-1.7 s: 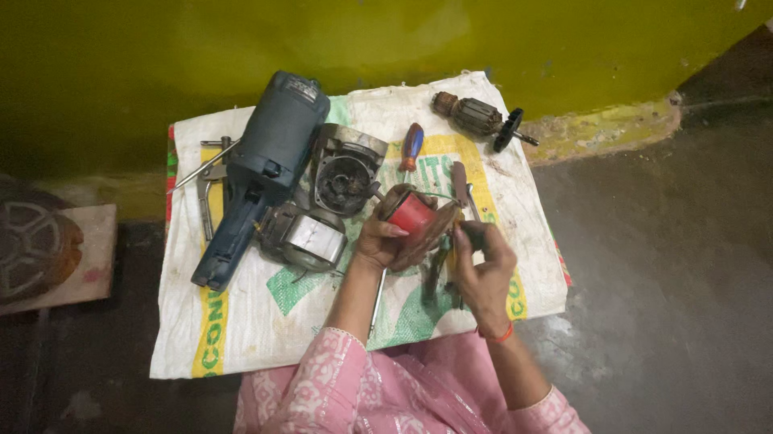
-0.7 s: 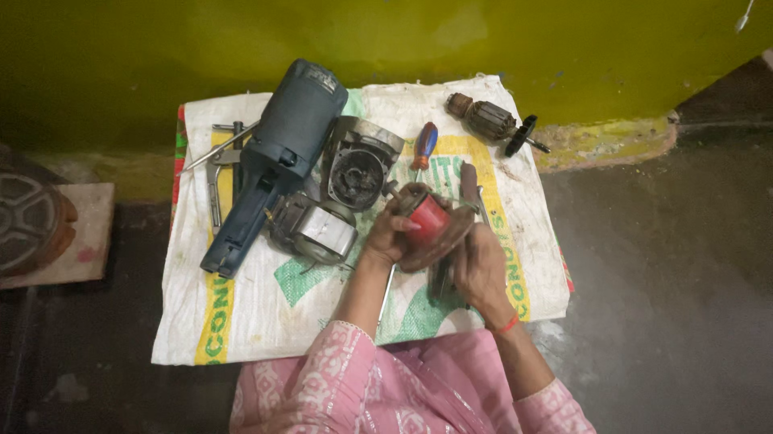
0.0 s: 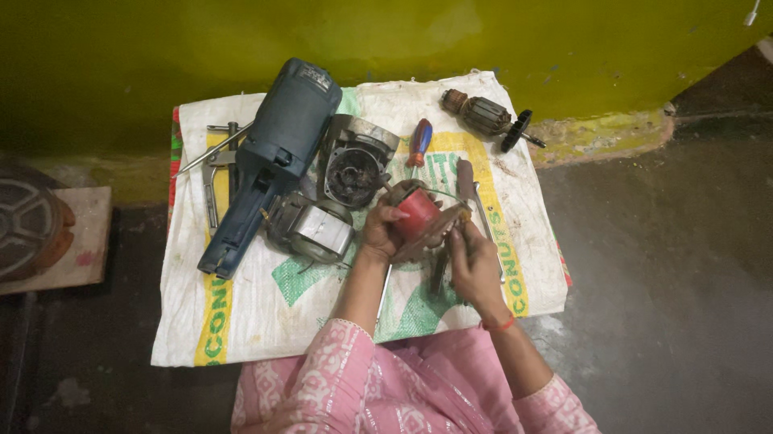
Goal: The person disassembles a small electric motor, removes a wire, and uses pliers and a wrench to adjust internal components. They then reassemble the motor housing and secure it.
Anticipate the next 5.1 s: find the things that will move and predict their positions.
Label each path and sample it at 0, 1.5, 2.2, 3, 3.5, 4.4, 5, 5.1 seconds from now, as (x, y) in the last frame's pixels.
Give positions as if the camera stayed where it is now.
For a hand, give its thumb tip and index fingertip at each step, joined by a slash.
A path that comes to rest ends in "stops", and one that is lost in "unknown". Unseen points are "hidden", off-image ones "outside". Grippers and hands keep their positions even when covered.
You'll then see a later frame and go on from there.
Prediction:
red flanged motor housing: (423, 219) (423, 217) (425, 218) (424, 218) (425, 222) (427, 210) (435, 205) (434, 203)
left hand: (398, 217)/(416, 185) (397, 216)/(413, 182) (401, 215)/(416, 180) (405, 215)/(414, 183) (401, 204)/(415, 186) (438, 230)/(402, 196) (447, 244)/(427, 197) (449, 255)/(413, 184)
right hand: (454, 232)/(450, 236) (455, 224)/(445, 231) (459, 224)/(453, 233) (454, 233)/(461, 233) (460, 230)/(464, 238) (454, 176)/(434, 190) (455, 233)/(438, 179) (458, 234)/(437, 179)

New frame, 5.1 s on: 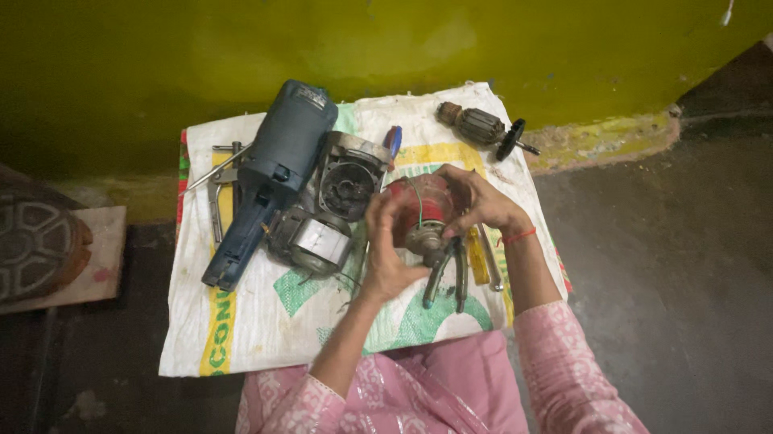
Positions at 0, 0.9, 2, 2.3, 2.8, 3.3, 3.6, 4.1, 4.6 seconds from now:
red flanged motor housing: (424, 211) (404, 209) (409, 213) (406, 212) (409, 212) (410, 218) stops
left hand: (440, 262)/(400, 193) (401, 227)/(399, 181) (403, 204)/(404, 188) (407, 219)/(410, 189) (405, 205)/(405, 184) (396, 196)/(402, 192) (394, 197)/(401, 194) (401, 202)/(415, 196) (402, 199)/(409, 200)
right hand: (449, 241)/(428, 187) (430, 169)/(423, 169) (438, 188)/(437, 172) (436, 187)/(435, 172) (433, 189)/(430, 174) (440, 199)/(438, 179) stops

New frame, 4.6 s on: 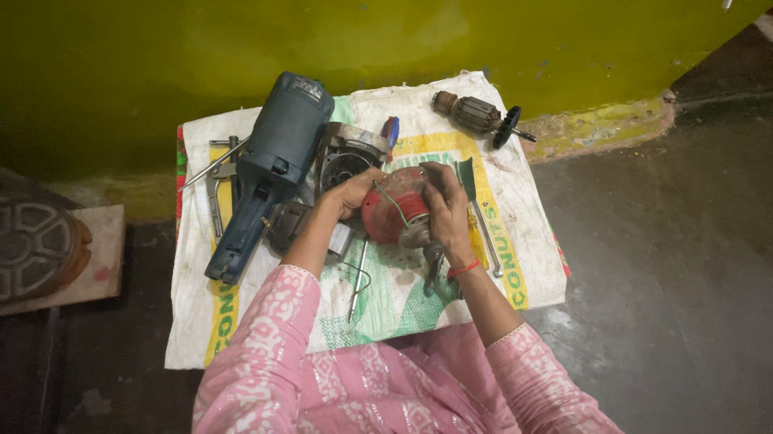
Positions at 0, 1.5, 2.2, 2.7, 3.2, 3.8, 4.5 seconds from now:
right hand: (428, 186)/(423, 168) (431, 176)/(425, 163) (396, 228)/(442, 190) (399, 229)/(437, 192) (404, 227)/(441, 194) (405, 228)/(442, 195) (401, 231)/(439, 188)

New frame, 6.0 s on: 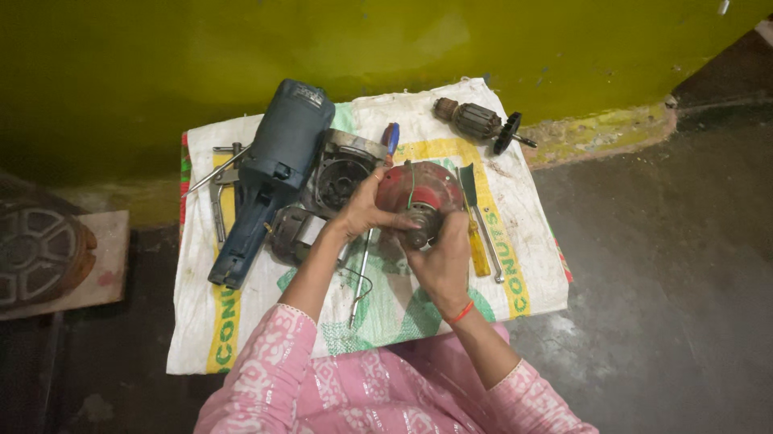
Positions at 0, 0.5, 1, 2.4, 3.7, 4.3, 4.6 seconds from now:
red flanged motor housing: (419, 203) (414, 230) (416, 204) (403, 217) stops
green-handled pliers: (439, 280) (439, 280) (439, 280) (458, 224) (440, 228) (471, 208) (465, 213)
left hand: (409, 228)/(406, 173) (379, 254)/(407, 195) (402, 243)/(393, 166) (393, 250)/(388, 199) (394, 243)/(386, 181) (396, 240)/(392, 190) (394, 241)/(390, 192)
right hand: (395, 235)/(438, 214) (436, 241)/(463, 205) (431, 206)/(441, 191) (471, 254)/(460, 210) (463, 255)/(452, 218) (480, 228)/(476, 198) (474, 237)/(464, 208)

